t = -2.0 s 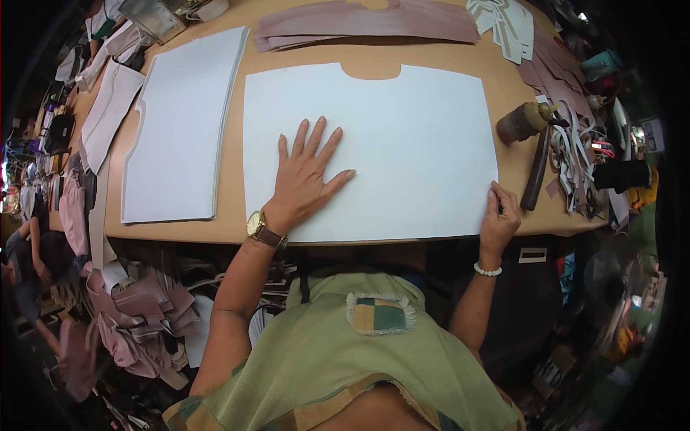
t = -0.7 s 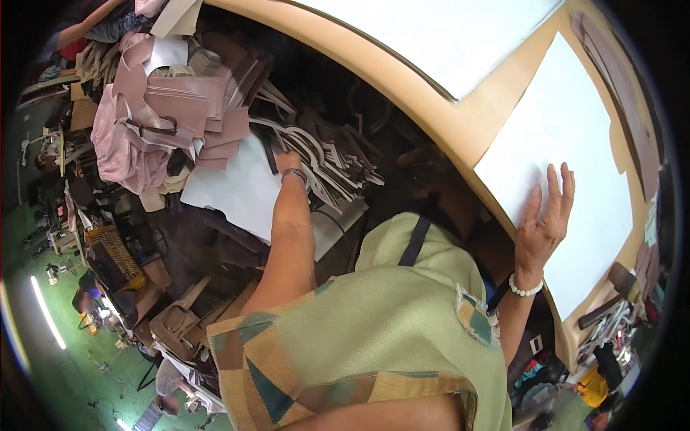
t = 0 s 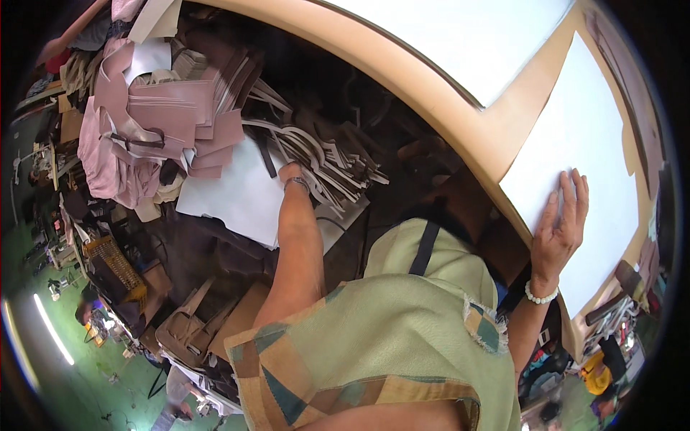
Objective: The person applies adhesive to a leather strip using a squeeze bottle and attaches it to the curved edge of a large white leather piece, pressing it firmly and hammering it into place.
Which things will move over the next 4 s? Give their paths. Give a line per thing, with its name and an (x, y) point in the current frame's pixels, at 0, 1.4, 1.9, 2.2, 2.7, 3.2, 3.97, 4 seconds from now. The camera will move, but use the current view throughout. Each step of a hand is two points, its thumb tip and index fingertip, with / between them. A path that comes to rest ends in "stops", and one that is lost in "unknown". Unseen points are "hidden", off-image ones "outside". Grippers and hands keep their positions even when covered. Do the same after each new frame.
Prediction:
beige leather strip with central arch: hidden hidden hidden (294, 169) (234, 111) hidden hidden hidden
beige leather strip with central arch: hidden hidden hidden hidden (257, 120) outside outside outside
left hand: (292, 156)/(295, 162) (273, 170)/(276, 171) (291, 164)/(294, 163) (291, 167)/(293, 172) (249, 129)/(243, 150) unknown
right hand: (558, 196)/(564, 172) (549, 187)/(559, 166) (559, 196)/(566, 173) (554, 197)/(561, 175) (546, 193)/(557, 173) (555, 223)/(569, 209) stops

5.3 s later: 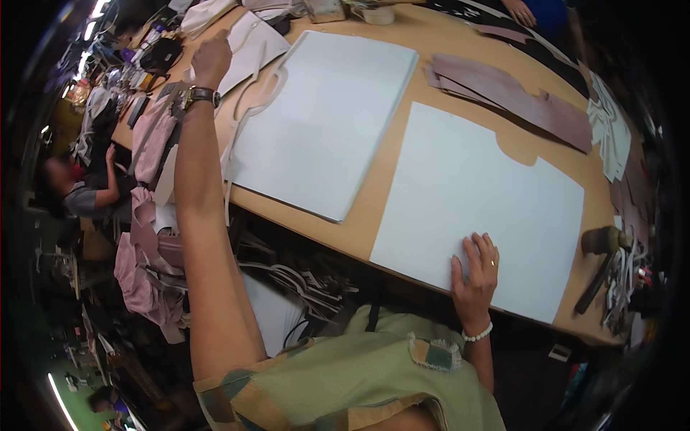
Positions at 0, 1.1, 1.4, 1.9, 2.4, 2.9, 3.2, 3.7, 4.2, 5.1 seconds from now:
beige leather strip with central arch: (190, 78) (527, 223) (513, 214) (509, 213) (498, 209) (496, 209) (496, 209) (497, 209) (498, 208) (525, 207)
beige leather strip with central arch: (236, 108) (248, 95) stops
glue squeeze bottle with yellow nozzle: (604, 240) (603, 226) (611, 247) (597, 274) (592, 249) (596, 250) (596, 250) (595, 249) (583, 251) (573, 264)
left hand: (223, 42)/(223, 36) (461, 229)/(462, 193) (431, 255)/(424, 242) (432, 262)/(427, 254) (408, 251)/(411, 239) (400, 245)/(404, 233) (398, 245)/(403, 233) (399, 245)/(403, 232) (397, 244)/(402, 232) (437, 241)/(436, 228)
right hand: (458, 258)/(466, 241) (586, 230)/(600, 232) (602, 261)/(612, 252) (614, 296)/(616, 281) (606, 266)/(609, 259) (606, 257)/(613, 259) (605, 256)/(612, 256) (605, 254)/(614, 254) (595, 258)/(602, 258) (583, 286)/(585, 277)

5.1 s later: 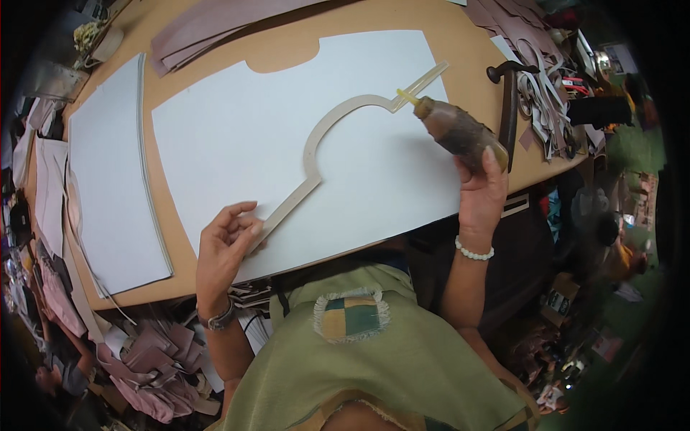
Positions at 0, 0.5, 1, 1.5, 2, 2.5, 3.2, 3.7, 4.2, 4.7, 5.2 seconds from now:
glue squeeze bottle with yellow nozzle: (458, 131) (446, 151) (431, 145) (406, 139) (379, 154) (378, 179) (314, 251) (279, 281) (528, 119) (503, 88) (512, 104)
left hand: (257, 225)/(253, 208) (244, 245)/(244, 227) (243, 247)/(245, 227) (243, 248)/(245, 227) (244, 248)/(244, 226) (237, 257)/(234, 236) (223, 258)/(223, 238) (209, 260)/(209, 239) (210, 242)/(207, 220) (225, 185)/(225, 159) (247, 154)/(251, 129)
right hand: (490, 152)/(488, 135) (458, 162)/(483, 153) (443, 156)/(472, 147) (421, 152)/(451, 132) (401, 163)/(427, 130) (405, 187)/(427, 144) (350, 256)/(370, 214) (328, 270)/(337, 224) (531, 146)/(499, 104) (468, 92)/(516, 79) (440, 122)/(478, 99)

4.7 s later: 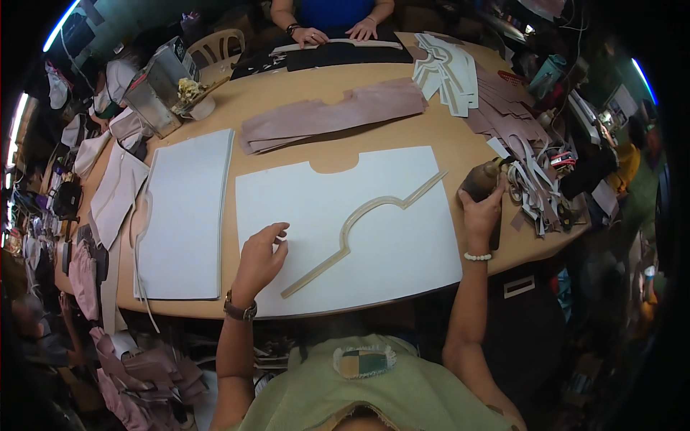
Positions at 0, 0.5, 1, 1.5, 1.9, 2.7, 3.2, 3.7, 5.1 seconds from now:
large white leather panel with curved notch: (347, 233) (347, 233) (347, 233) (347, 233) (347, 233) (347, 233) (347, 233) (348, 236) (347, 273)
beige leather strip with central arch: (365, 206) (365, 206) (363, 210) (340, 125) (309, 139) (301, 172) (281, 200) (282, 190) (342, 239)
left hand: (282, 243)/(285, 226) (301, 226)/(307, 210) (290, 221)/(297, 207) (289, 187)/(290, 177) (298, 153)/(300, 137) (292, 208)/(312, 192) (273, 208)/(285, 196) (268, 202)/(272, 188) (332, 246)/(350, 228)
right hand: (462, 190)/(500, 172) (435, 214)/(459, 192) (377, 195)/(356, 186) (342, 155)/(339, 114) (308, 173)/(304, 141) (317, 217)/(306, 196) (356, 197)/(353, 181) (330, 263)/(339, 228) (400, 257)/(417, 231)

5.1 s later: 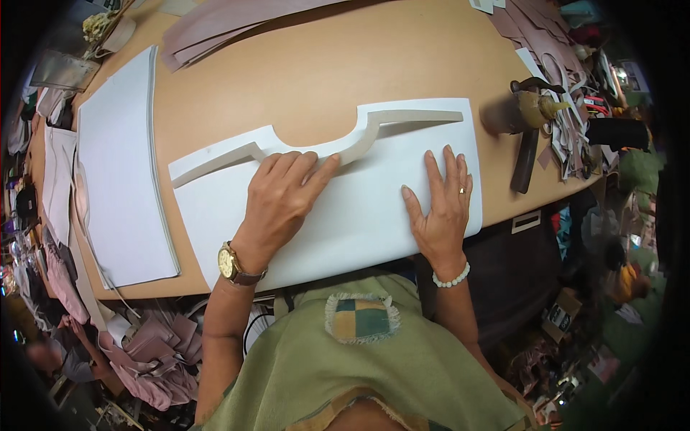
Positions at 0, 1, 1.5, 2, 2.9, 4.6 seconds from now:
beige leather strip with central arch: (321, 163) (305, 180) (317, 177) (311, 177) (314, 179) (327, 162)
left hand: (308, 182)/(333, 156) (294, 192)/(311, 173) (249, 191)/(239, 166) (192, 206)/(156, 201) (159, 202)/(149, 198) (167, 183)/(154, 180)
right hand: (405, 189)/(429, 155) (443, 153)/(456, 131) (466, 135)/(472, 115) (472, 131)/(478, 108) (459, 116)/(474, 101) (472, 105)/(483, 90)

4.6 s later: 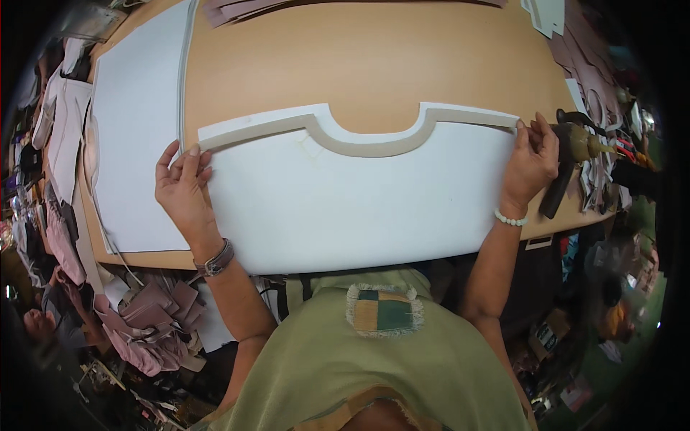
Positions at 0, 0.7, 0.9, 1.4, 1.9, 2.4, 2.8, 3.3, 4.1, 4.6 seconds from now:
beige leather strip with central arch: (372, 150) (371, 151) (368, 153) (360, 158) (360, 159) (387, 154) stops
left hand: (193, 147)/(178, 143) (194, 138)/(177, 137) (192, 141)/(176, 139) (188, 149)/(174, 144) (192, 150)/(175, 144) (202, 144)/(186, 138) (205, 138)/(190, 133) stops
right hand: (520, 124)/(534, 113) (520, 124)/(532, 114) (523, 128)/(530, 117) (488, 153)/(503, 135) (481, 153)/(501, 132) (490, 151)/(502, 129) (492, 148)/(503, 124) unknown

